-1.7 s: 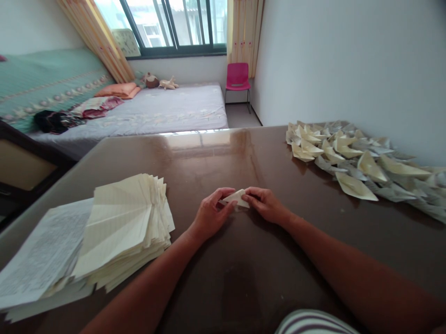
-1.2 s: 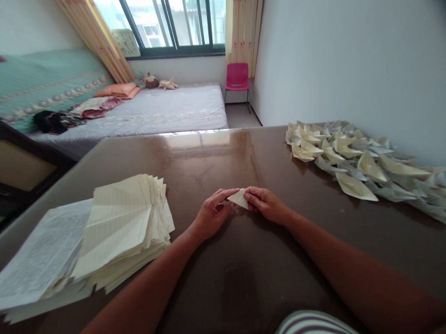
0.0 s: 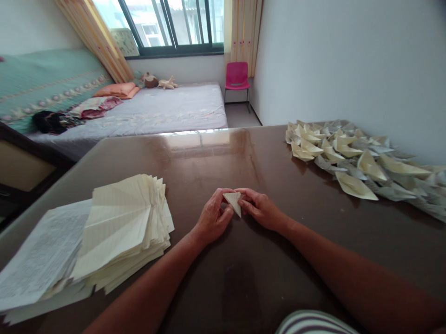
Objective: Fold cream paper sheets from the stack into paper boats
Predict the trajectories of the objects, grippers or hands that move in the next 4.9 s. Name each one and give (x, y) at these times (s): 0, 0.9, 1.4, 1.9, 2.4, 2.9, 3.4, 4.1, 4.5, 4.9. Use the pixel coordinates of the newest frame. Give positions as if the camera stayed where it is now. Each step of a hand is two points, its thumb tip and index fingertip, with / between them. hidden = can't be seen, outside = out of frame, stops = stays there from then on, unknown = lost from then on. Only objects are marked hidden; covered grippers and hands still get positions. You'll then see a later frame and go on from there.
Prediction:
cream folded paper boat: (234, 201) (237, 203) (240, 204) (238, 206) stops
left hand: (230, 207)/(235, 196) (233, 212)/(239, 199) (240, 213)/(241, 201) (233, 210)/(237, 205) (233, 208)/(233, 203) (232, 208)/(233, 204) (229, 209)/(233, 208) (240, 217)/(235, 217) (240, 215)/(237, 217) (237, 214)/(236, 216)
right hand: (240, 203)/(234, 197) (239, 214)/(232, 194) (243, 209)/(236, 199) (240, 210)/(234, 200) (241, 208)/(232, 198) (239, 206)/(238, 202) (244, 209)/(239, 205) (243, 207)/(242, 208) (243, 206)/(242, 209) (239, 211)/(240, 208)

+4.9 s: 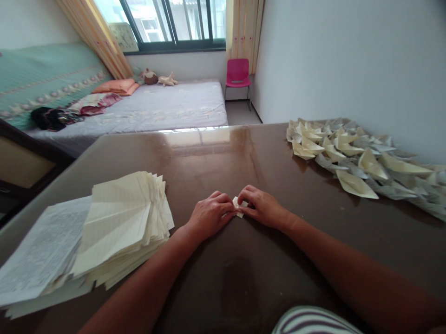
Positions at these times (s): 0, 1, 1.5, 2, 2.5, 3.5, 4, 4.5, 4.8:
left hand: (237, 212)/(236, 214) (233, 209)/(237, 211) (236, 210)/(237, 197) (232, 214)/(239, 201) (235, 203)/(235, 204) (233, 202)/(236, 201) (233, 203)/(235, 204) stops

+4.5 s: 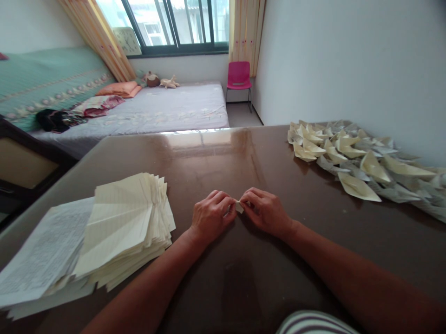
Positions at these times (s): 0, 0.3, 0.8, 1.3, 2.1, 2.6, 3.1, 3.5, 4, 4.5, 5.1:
cream folded paper boat: (239, 206) (239, 207) (240, 204) (238, 204) (239, 206) (239, 207) (239, 208) (238, 189) (238, 193) (238, 192) (243, 196)
left hand: (233, 204)/(234, 206) (231, 204)/(233, 207) (235, 204)/(237, 201) (231, 205)/(231, 209) (232, 206)/(232, 209) (233, 205)/(233, 207) (232, 205)/(230, 211) (217, 192)/(218, 194) (228, 207)/(234, 191) (229, 196)/(220, 202) (231, 207)/(228, 212)
right hand: (243, 205)/(242, 208) (244, 206)/(242, 208) (244, 204)/(242, 205) (243, 206)/(241, 207) (245, 205)/(243, 207) (241, 207)/(237, 204) (245, 204)/(242, 207) (256, 181)/(257, 185) (251, 190)/(251, 190) (252, 184)/(253, 188) (243, 207)/(241, 186)

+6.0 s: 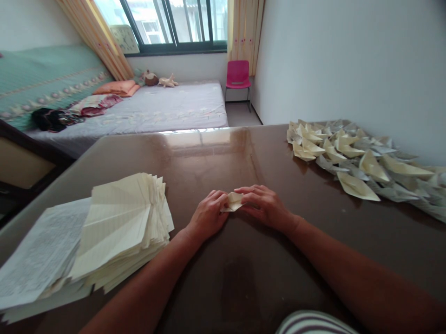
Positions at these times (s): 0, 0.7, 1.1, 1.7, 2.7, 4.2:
cream folded paper boat: (233, 201) (236, 198) (235, 197) (238, 196) (241, 203) (249, 216)
left hand: (226, 210)/(230, 208) (232, 199)/(231, 204) (233, 196)/(225, 200) (233, 201)/(236, 195) (235, 209)/(230, 209) (237, 221)/(241, 222)
right hand: (242, 210)/(238, 205) (243, 200)/(246, 202) (243, 199)/(250, 193) (241, 203)/(242, 184) (243, 208)/(243, 204) (254, 217)/(255, 217)

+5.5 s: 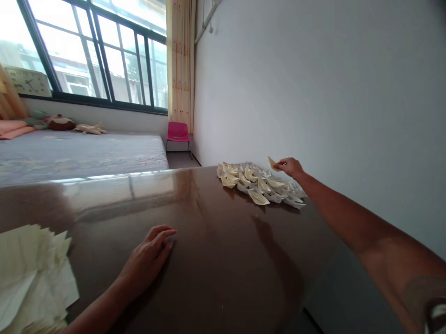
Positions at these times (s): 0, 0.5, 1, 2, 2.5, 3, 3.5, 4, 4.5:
cream folded paper boat: (274, 164) (244, 161) hidden hidden hidden hidden hidden hidden hidden
cream lined paper sheet: (10, 278) (10, 278) (10, 278) (10, 278) (10, 278) (118, 246) (179, 228) (176, 233) (177, 235)
left hand: (171, 243)/(176, 234) (173, 241)/(175, 240) (173, 241)/(175, 242) (146, 271)/(157, 251) outside/(5, 310) unknown
right hand: (273, 166)/(274, 167) (246, 162)/(247, 163) unknown

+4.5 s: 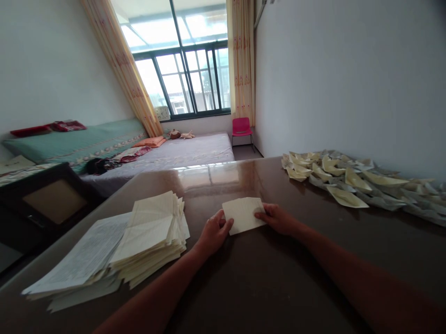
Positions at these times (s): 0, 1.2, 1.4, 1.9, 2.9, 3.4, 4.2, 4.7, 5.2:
cream lined paper sheet: (244, 214) (247, 220) (251, 221) (252, 222) (250, 219) (249, 220) (251, 219) (250, 215) (247, 219)
left hand: (235, 221)/(233, 217) (236, 231)/(240, 229) (238, 234)/(241, 232) (238, 232)/(235, 235) (243, 241)/(253, 233) (242, 242)/(243, 239) (246, 240)/(242, 233) (236, 232)/(238, 231) (243, 235)/(242, 235)
right hand: (255, 215)/(256, 218) (259, 219)/(255, 220) (259, 218)/(256, 220) (258, 217)/(256, 218) (258, 222)/(246, 210) (254, 242)/(245, 216) (270, 224)/(254, 221) (259, 229)/(252, 222) (252, 235)/(248, 234)

